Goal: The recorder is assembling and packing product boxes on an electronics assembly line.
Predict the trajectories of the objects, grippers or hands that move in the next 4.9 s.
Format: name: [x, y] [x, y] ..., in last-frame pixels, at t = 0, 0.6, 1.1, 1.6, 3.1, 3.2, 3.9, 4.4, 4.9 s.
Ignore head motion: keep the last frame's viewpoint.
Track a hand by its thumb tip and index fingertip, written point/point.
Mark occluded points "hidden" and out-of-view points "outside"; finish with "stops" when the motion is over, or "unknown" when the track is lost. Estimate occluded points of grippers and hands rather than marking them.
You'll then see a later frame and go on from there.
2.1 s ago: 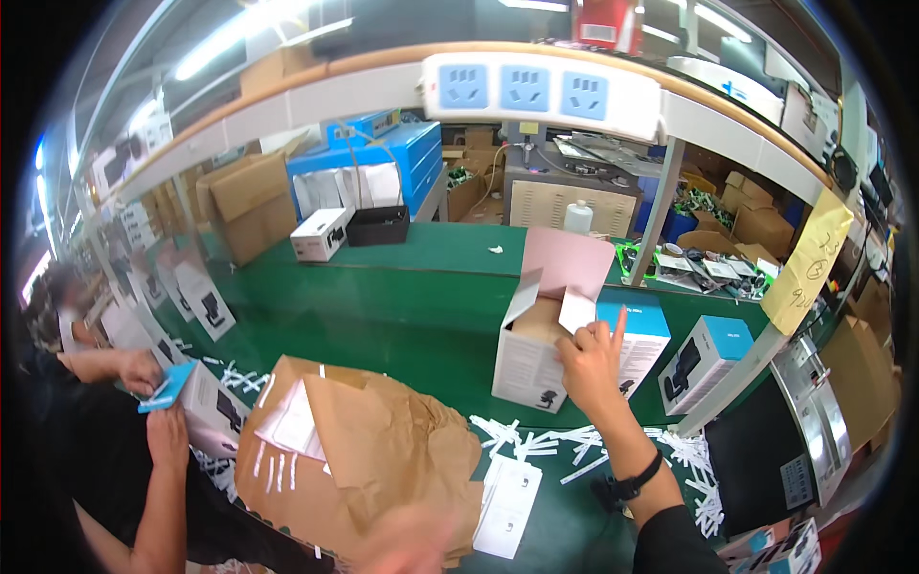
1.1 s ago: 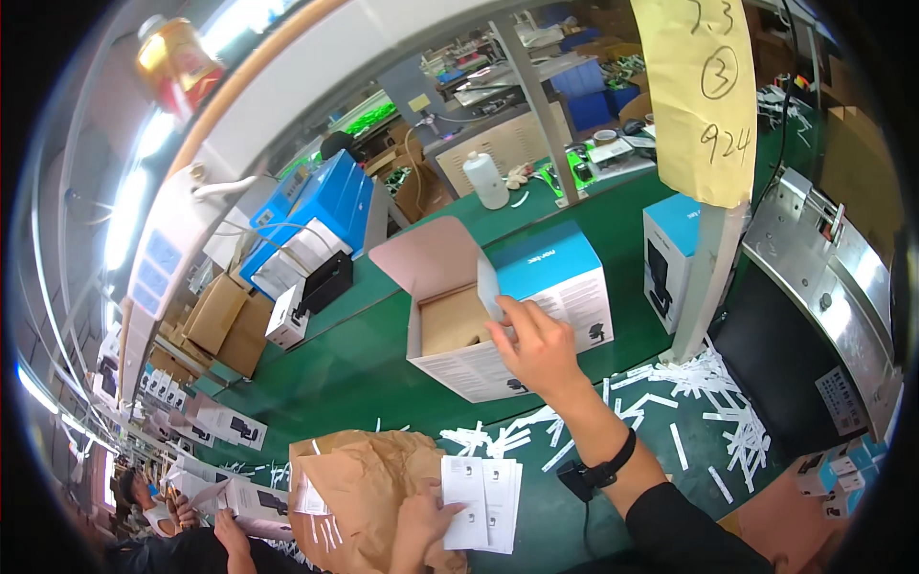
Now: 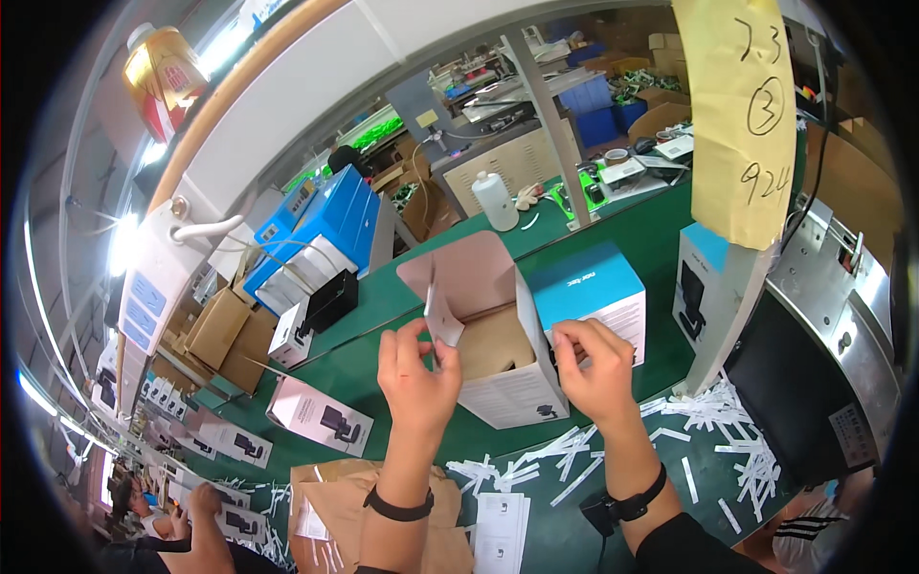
white product box with blue lid: [498, 359] [505, 363] [519, 356] [588, 345] [528, 341] [526, 339] [574, 344] [566, 342] [577, 336]
left hand: [439, 345]/[427, 327] [449, 347]/[424, 305] [465, 353]/[456, 324] [492, 339]/[475, 309] [468, 331]/[461, 311] [465, 333]/[467, 318] [544, 337]/[554, 310] [528, 344]/[527, 311] [556, 346]/[548, 324]
right hand: [560, 337]/[559, 332] [549, 345]/[558, 304] [546, 347]/[535, 319] [564, 338]/[567, 342] [572, 326]/[576, 334] [572, 325]/[576, 333] [587, 328]/[600, 270] [576, 353]/[594, 308] [605, 332]/[608, 318]

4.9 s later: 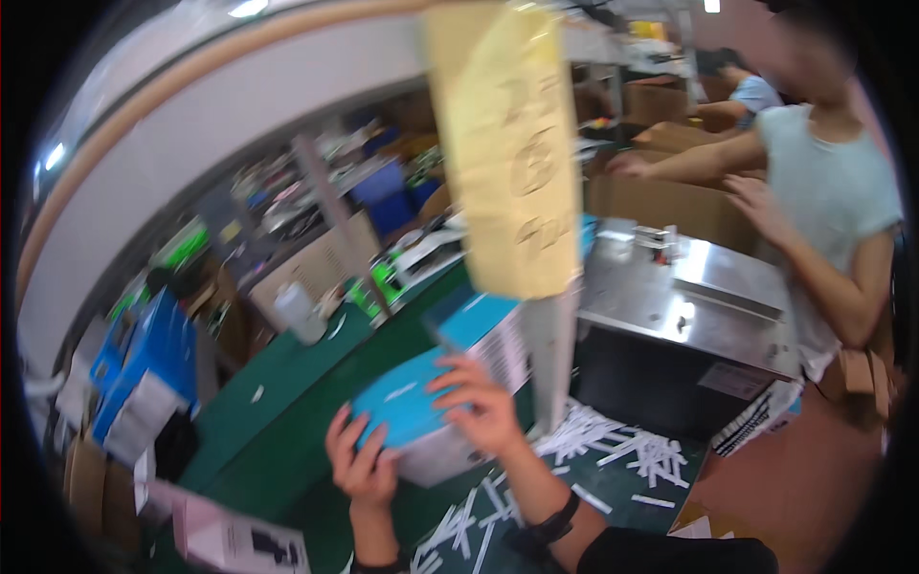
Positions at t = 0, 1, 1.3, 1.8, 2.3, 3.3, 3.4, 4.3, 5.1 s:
white product box with blue lid: [419, 423] [449, 402] [481, 380] [471, 376] [487, 358] stops
white product box with blue lid: [237, 542] [237, 542] [237, 542] [237, 542] [264, 513] [350, 507] [348, 512] [343, 510] [359, 495]
white instruction leaflet: outside outside outside outside outside [263, 478] [254, 499] hidden hidden
left hand: [398, 443]/[383, 425] [436, 419]/[421, 419] [446, 397]/[436, 397] outside outside [277, 492]/[255, 483] [284, 515]/[260, 500] [296, 525]/[269, 506] [318, 493]/[279, 479]
right hand: [440, 415]/[439, 401] [450, 416]/[465, 399] [481, 377]/[490, 373] [407, 445]/[403, 426] [250, 517]/[261, 496] [350, 480]/[342, 434] [359, 483]/[344, 448] [363, 498]/[343, 469] [362, 481]/[356, 479]

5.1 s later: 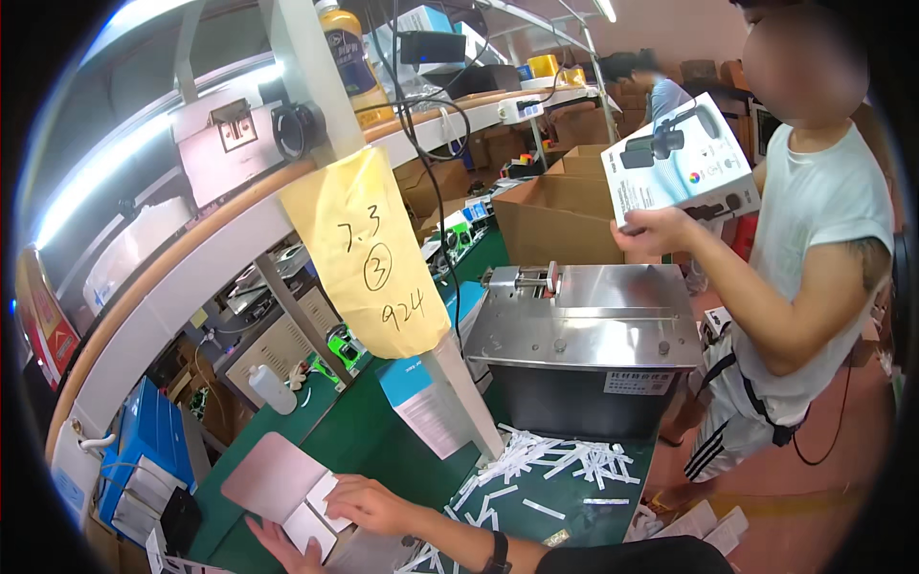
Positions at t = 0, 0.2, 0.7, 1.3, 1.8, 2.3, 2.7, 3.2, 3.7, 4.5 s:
white product box with blue lid: [345, 534] [351, 522] [335, 506] [354, 506] [366, 508] [365, 505] [372, 499] [378, 492] [358, 471] [412, 421]
left hand: [305, 530]/[272, 522] [319, 536]/[297, 533] [327, 536]/[308, 530] [364, 554]/[351, 545] [369, 542]/[354, 540] [362, 522]/[351, 528] [363, 514]/[357, 519] [368, 509]/[341, 506] [394, 497]/[342, 481] outside
right hand: [337, 515]/[333, 515] [341, 501]/[327, 467] [351, 516]/[342, 497] [378, 527]/[379, 515] [386, 534]/[389, 512] [376, 510]/[376, 489] [382, 487]/[385, 482] [394, 462]/[384, 457] [391, 460]/[377, 449] [379, 536]/[365, 540]

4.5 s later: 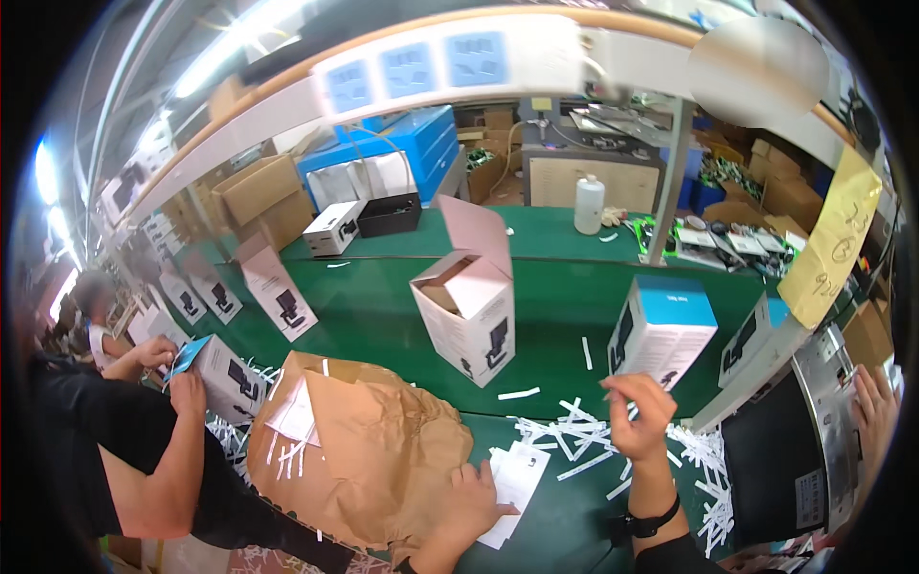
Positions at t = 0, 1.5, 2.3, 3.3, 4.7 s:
white product box with blue lid: [467, 316] [531, 346] [535, 341] [559, 355] [594, 354]
left hand: [514, 509]/[482, 464] [475, 285]/[469, 270] [497, 306]/[476, 259] [540, 333]/[533, 315] [562, 371]/[561, 348]
right hand: [618, 388]/[611, 381] [563, 330]/[571, 331] [550, 341]/[565, 299] [576, 343]/[590, 305] [589, 373]/[604, 364]

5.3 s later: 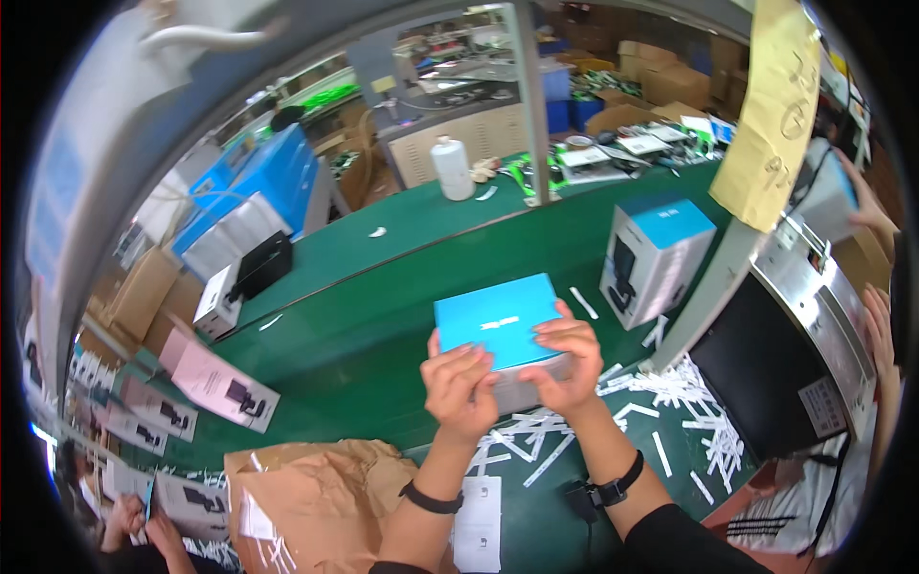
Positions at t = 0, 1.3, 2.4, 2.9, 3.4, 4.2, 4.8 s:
white product box with blue lid: [505, 344] [673, 345] stops
open white box with cardboard insert: hidden [677, 573] hidden hidden outside [718, 561] [683, 516]
left hand: [497, 367]/[491, 359] [578, 570]/[613, 543] [604, 566]/[636, 544] outside unknown
right hand: [517, 371]/[548, 346] outside [659, 494]/[669, 492] unknown

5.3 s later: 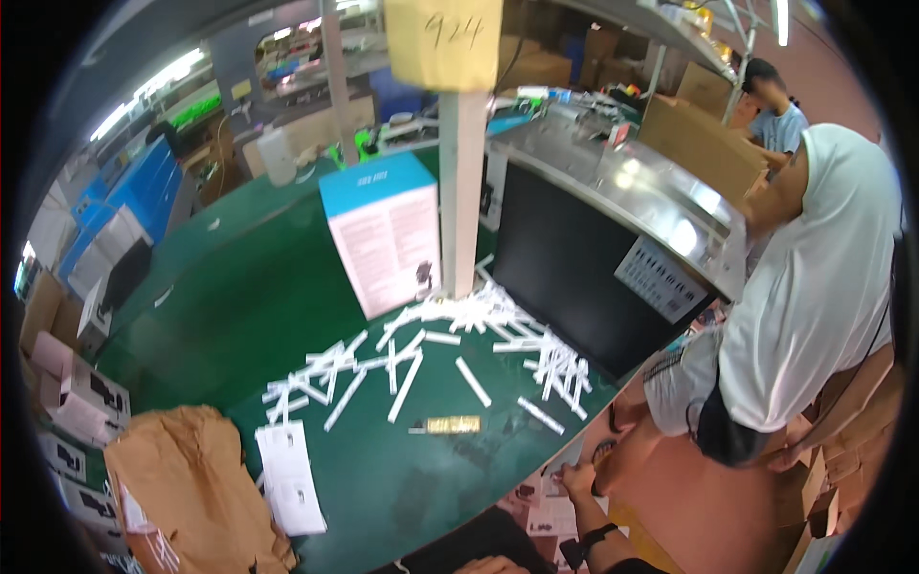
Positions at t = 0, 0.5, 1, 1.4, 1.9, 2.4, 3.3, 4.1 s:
tea bottle with red and gold label: hidden hidden hidden hidden [47, 207] [406, 555] [402, 533] [458, 384]
left hand: outside/[528, 573] outside/[457, 569] unknown
right hand: [570, 462]/[571, 468] [572, 477]/[581, 476] [557, 467]/[565, 464] [543, 471]/[551, 468] [578, 462]/[595, 460] [382, 475]/[398, 470] [402, 458]/[409, 466] [425, 383]/[441, 381]

